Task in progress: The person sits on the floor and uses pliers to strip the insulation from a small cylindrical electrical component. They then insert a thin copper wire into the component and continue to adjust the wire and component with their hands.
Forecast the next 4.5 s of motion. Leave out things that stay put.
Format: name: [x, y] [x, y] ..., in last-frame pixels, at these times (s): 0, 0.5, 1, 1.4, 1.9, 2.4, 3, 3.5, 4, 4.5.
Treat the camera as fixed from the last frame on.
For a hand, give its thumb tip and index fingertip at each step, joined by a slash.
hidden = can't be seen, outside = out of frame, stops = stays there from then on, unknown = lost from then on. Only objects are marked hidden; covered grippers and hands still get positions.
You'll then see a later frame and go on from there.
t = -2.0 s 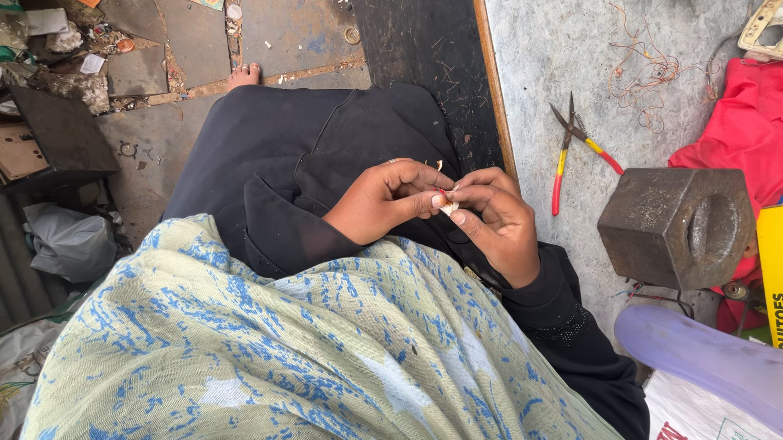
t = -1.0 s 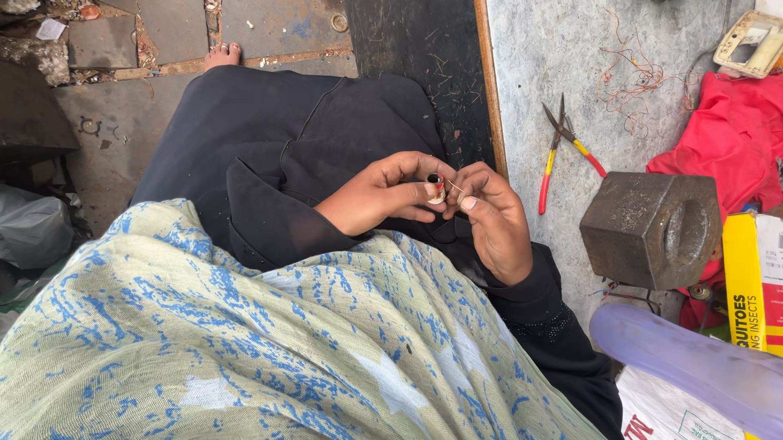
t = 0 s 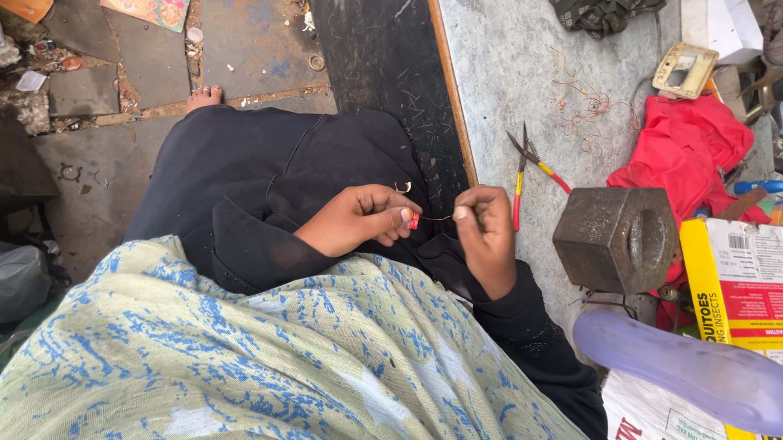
small red cylindrical component: [411, 221] [407, 216] [409, 232] [407, 232] [406, 243] [403, 223] [414, 231] [404, 242] [397, 237] [403, 241]
thin copper wire: [437, 219] [441, 215] [426, 235] [454, 230] [439, 236] [423, 242] [455, 220] [450, 222] [446, 223] [438, 226]
white insulation strip: [398, 217] [397, 211] [399, 227] [398, 226] [396, 232] [390, 216] [401, 228] [394, 235] [387, 230] [392, 234]
left hand: [402, 212]/[417, 213] [407, 223]/[413, 212] [407, 241]/[414, 229] [404, 241]/[408, 228] [404, 244]/[406, 230] [396, 226]/[398, 217] [409, 241]/[407, 228] [403, 246]/[395, 235] [393, 242]/[387, 232] [398, 246]/[393, 234]
right hand: [457, 207]/[465, 198] [477, 209]/[466, 209] [436, 247]/[463, 207] [536, 214]/[516, 222] [408, 254]/[411, 243] [478, 232]/[468, 208] [494, 213]/[488, 217] [404, 256]/[419, 235] [483, 202]/[488, 200] [446, 241]/[442, 217]

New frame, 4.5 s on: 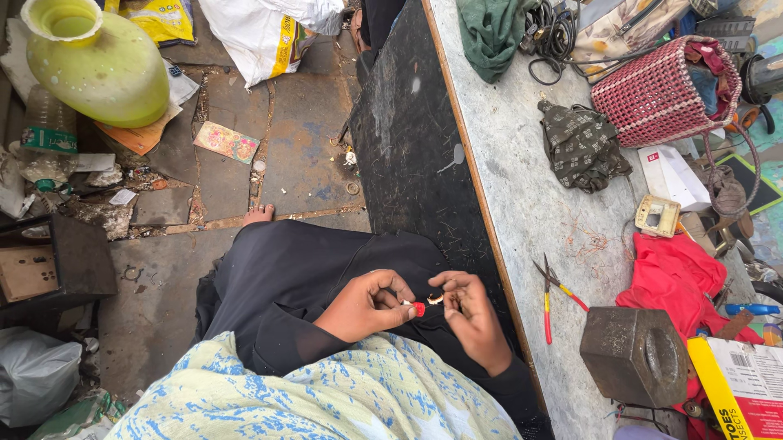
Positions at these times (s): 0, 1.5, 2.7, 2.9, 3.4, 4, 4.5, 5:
small red cylindrical component: [416, 309] [411, 310] [408, 306] [403, 295] [413, 324] [403, 314] [412, 321] [405, 311]
thin copper wire: [444, 297] [427, 310] [427, 298] [427, 297] hidden hidden [439, 311] hidden
white insulation strip: [407, 303] [404, 302] [403, 298] [396, 291] [406, 318] [397, 306] [405, 316] [400, 304]
left hand: [413, 313]/[408, 304] [405, 307]/[403, 300] [395, 304]/[409, 281] [392, 300]/[401, 288] [409, 327]/[413, 318] [396, 315]/[399, 304] [409, 325]/[412, 316] [402, 313]/[401, 304]
right hand: [450, 311]/[447, 289] [438, 316]/[440, 325] [420, 320]/[431, 326] [443, 305]/[446, 313] [455, 294]/[450, 301] [397, 339]/[406, 325] [475, 289]/[466, 293] [396, 326]/[413, 304]

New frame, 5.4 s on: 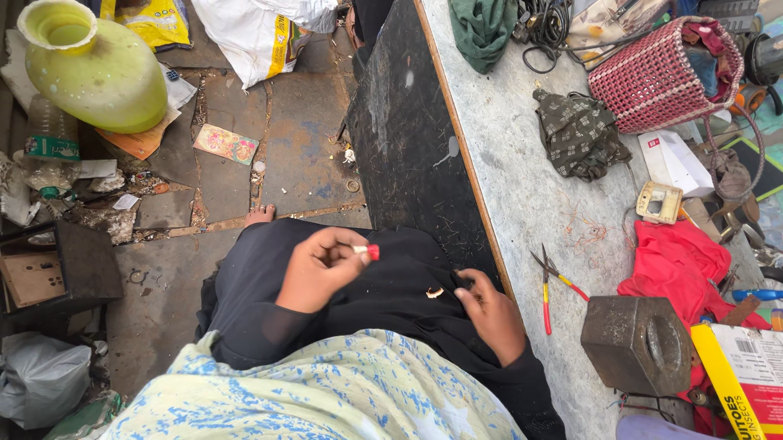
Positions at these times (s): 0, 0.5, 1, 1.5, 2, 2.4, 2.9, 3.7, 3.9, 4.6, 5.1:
small red cylindrical component: [369, 252] [384, 267] [384, 266] [389, 270] [397, 276] [415, 256] [445, 244] [443, 253] [444, 260] [457, 257] [459, 253]
thin copper wire: hidden hidden [583, 237] [583, 213] [572, 234] hidden hidden [556, 235] stops
white insulation strip: [360, 249] [379, 266] [379, 265] [384, 270] [390, 275] [411, 261] [447, 251] [445, 261] [447, 262] [457, 266] [435, 243]
left hand: [364, 258]/[365, 247] [376, 266]/[383, 259] [374, 266]/[381, 258] [383, 270]/[386, 263] [391, 275]/[394, 269] [401, 247]/[412, 250] [435, 237]/[453, 243] [430, 253]/[431, 255] [430, 256]/[428, 255] [447, 280]/[445, 271] [413, 233]/[413, 234]
right hand: [460, 293]/[464, 279] [549, 248]/[542, 258] [584, 242]/[584, 235] [583, 218]/[586, 208] [572, 239]/[577, 224] [566, 243]/[577, 231] [554, 241]/[565, 226] [441, 270]/[447, 250] [437, 274]/[444, 252] [463, 260]/[461, 248] [469, 257]/[466, 246]

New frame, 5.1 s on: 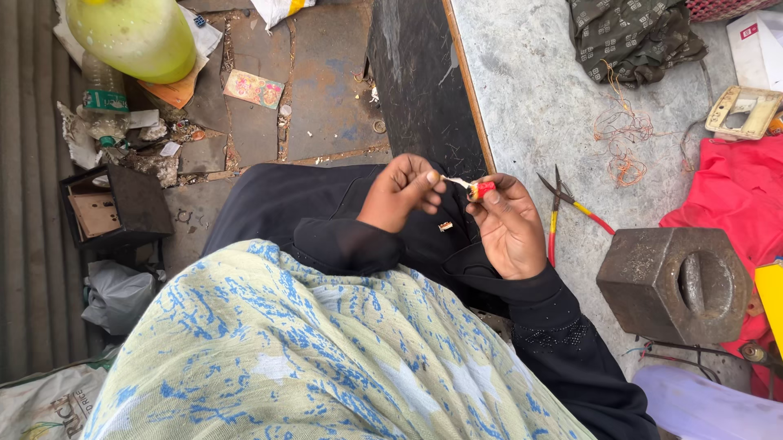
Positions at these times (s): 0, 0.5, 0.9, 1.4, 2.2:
small red cylindrical component: [482, 191] [468, 189] [459, 197] [456, 197] [456, 208]
white insulation strip: [455, 181] [425, 162] [396, 162] [360, 161] hidden
left hand: [432, 172]/[434, 174] [426, 192]/[422, 162] [438, 207]/[419, 204] [449, 206]/[451, 191] [444, 208]/[462, 199]
right hand: [494, 194]/[490, 182] [470, 202]/[479, 185] [460, 209]/[471, 193] [457, 214]/[463, 202] [507, 202]/[520, 174]

